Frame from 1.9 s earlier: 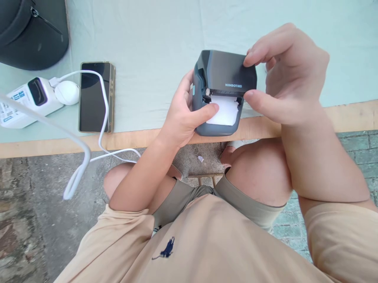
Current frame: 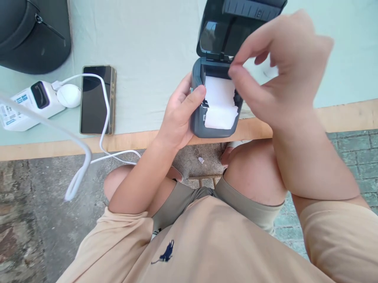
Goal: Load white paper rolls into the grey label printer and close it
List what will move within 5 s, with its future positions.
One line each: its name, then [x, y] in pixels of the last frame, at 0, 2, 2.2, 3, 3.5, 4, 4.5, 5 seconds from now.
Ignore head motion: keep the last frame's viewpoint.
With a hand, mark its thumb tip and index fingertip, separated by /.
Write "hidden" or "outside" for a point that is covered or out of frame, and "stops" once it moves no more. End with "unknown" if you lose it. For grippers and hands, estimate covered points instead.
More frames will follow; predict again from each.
thin white paper roll with wide black core: [220, 93] [250, 82] stops
thick white paper roll with narrow core: hidden [333, 29] [281, 47] [219, 102] [221, 100] [223, 120] [223, 126] [223, 122]
left hand: [206, 84]/[214, 70] [196, 78]/[211, 71] [201, 83]/[213, 72] [208, 88]/[206, 69] [218, 103]/[204, 66] [221, 112]/[204, 65] [221, 96]/[218, 84] [191, 81]/[217, 79]
right hand: [239, 76]/[234, 67] [343, 26]/outside [282, 55]/[290, 16] [229, 117]/[227, 113] [228, 114]/[237, 77] [311, 22]/outside [233, 106]/[231, 65] [244, 96]/[240, 60]

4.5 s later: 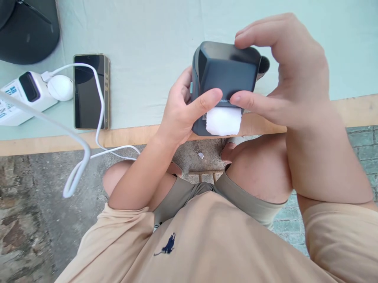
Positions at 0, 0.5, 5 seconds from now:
thick white paper roll with narrow core: [223, 120] [224, 117] [287, 51]
left hand: [222, 87]/[219, 74] [189, 70]/[218, 67] [205, 71]/[217, 69]
right hand: [235, 98]/[234, 51] [248, 87]/[244, 44] unknown

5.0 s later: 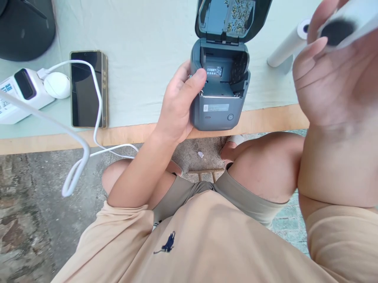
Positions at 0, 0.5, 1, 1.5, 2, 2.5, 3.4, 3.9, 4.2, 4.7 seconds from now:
thin white paper roll with wide black core: hidden hidden [227, 68] [216, 83] [225, 86] [225, 93] [223, 111] stops
left hand: [204, 67]/[217, 65] [205, 68]/[217, 63] [208, 70]/[215, 66] [214, 75]/[211, 59] [226, 104]/[205, 41] [223, 105]/[203, 42] [213, 87]/[224, 52] [218, 84]/[218, 58] [205, 67]/[222, 55] [193, 62]/[222, 59]

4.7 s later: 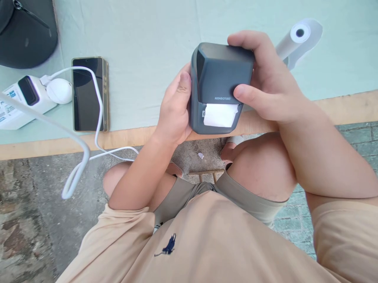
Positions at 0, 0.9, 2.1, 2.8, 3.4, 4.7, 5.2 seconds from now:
grey label printer: [221, 89] [217, 86] [215, 83] [216, 81] [211, 83] [210, 83] [215, 83]
thin white paper roll with wide black core: [220, 115] [218, 84] [276, 64] [257, 75] stops
thick white paper roll with narrow core: [294, 41] [294, 41] [294, 41] hidden hidden [214, 86] [219, 85]
left hand: [190, 68]/[218, 64] [202, 71]/[213, 64] [199, 69]/[211, 55] [198, 69]/[210, 52] [206, 84]/[204, 54] [207, 83]/[205, 55] [219, 96]/[208, 60]

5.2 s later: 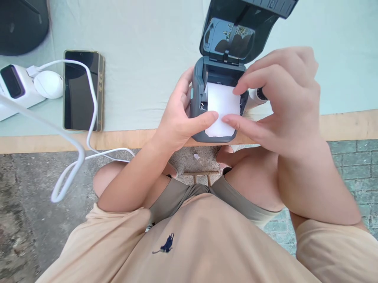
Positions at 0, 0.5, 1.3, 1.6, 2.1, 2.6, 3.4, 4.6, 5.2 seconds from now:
thick white paper roll with narrow core: [223, 103] [224, 105] [223, 125] [224, 129] [221, 132] [221, 133] [222, 100] [370, 28] [298, 70]
left hand: [222, 111]/[213, 70] [220, 122]/[211, 68] [216, 129]/[214, 67] [218, 134]/[211, 65] [217, 108]/[217, 78] [199, 86]/[220, 75] [204, 85]/[218, 75] [209, 89]/[216, 75] [209, 90]/[217, 77]
right hand: [229, 120]/[237, 92] [295, 42]/outside [248, 117]/[244, 108] [248, 114]/[241, 103] [238, 114]/[238, 67] [244, 112]/[246, 71] [280, 77]/[268, 72] outside [304, 84]/[368, 10]

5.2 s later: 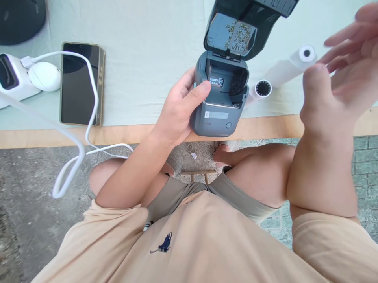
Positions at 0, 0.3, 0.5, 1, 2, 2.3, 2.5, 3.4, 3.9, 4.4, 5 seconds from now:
thin white paper roll with wide black core: [259, 91] [258, 89] [292, 69] [266, 57] [227, 92] [226, 95] [224, 95] [225, 115] [220, 123] [224, 119] [223, 88]
left hand: [211, 82]/[219, 70] [209, 79]/[222, 72] [211, 80]/[221, 72] [211, 83]/[222, 70] [220, 103]/[215, 65] [220, 113]/[211, 59] [220, 117]/[202, 55] [209, 104]/[207, 48] [215, 100]/[213, 66] [194, 73]/[217, 43] [206, 80]/[217, 64]
right hand: [297, 78]/[350, 12] [244, 107]/[253, 67] [283, 84]/[315, 43] [246, 96]/[271, 26] [238, 102]/[231, 95] unknown

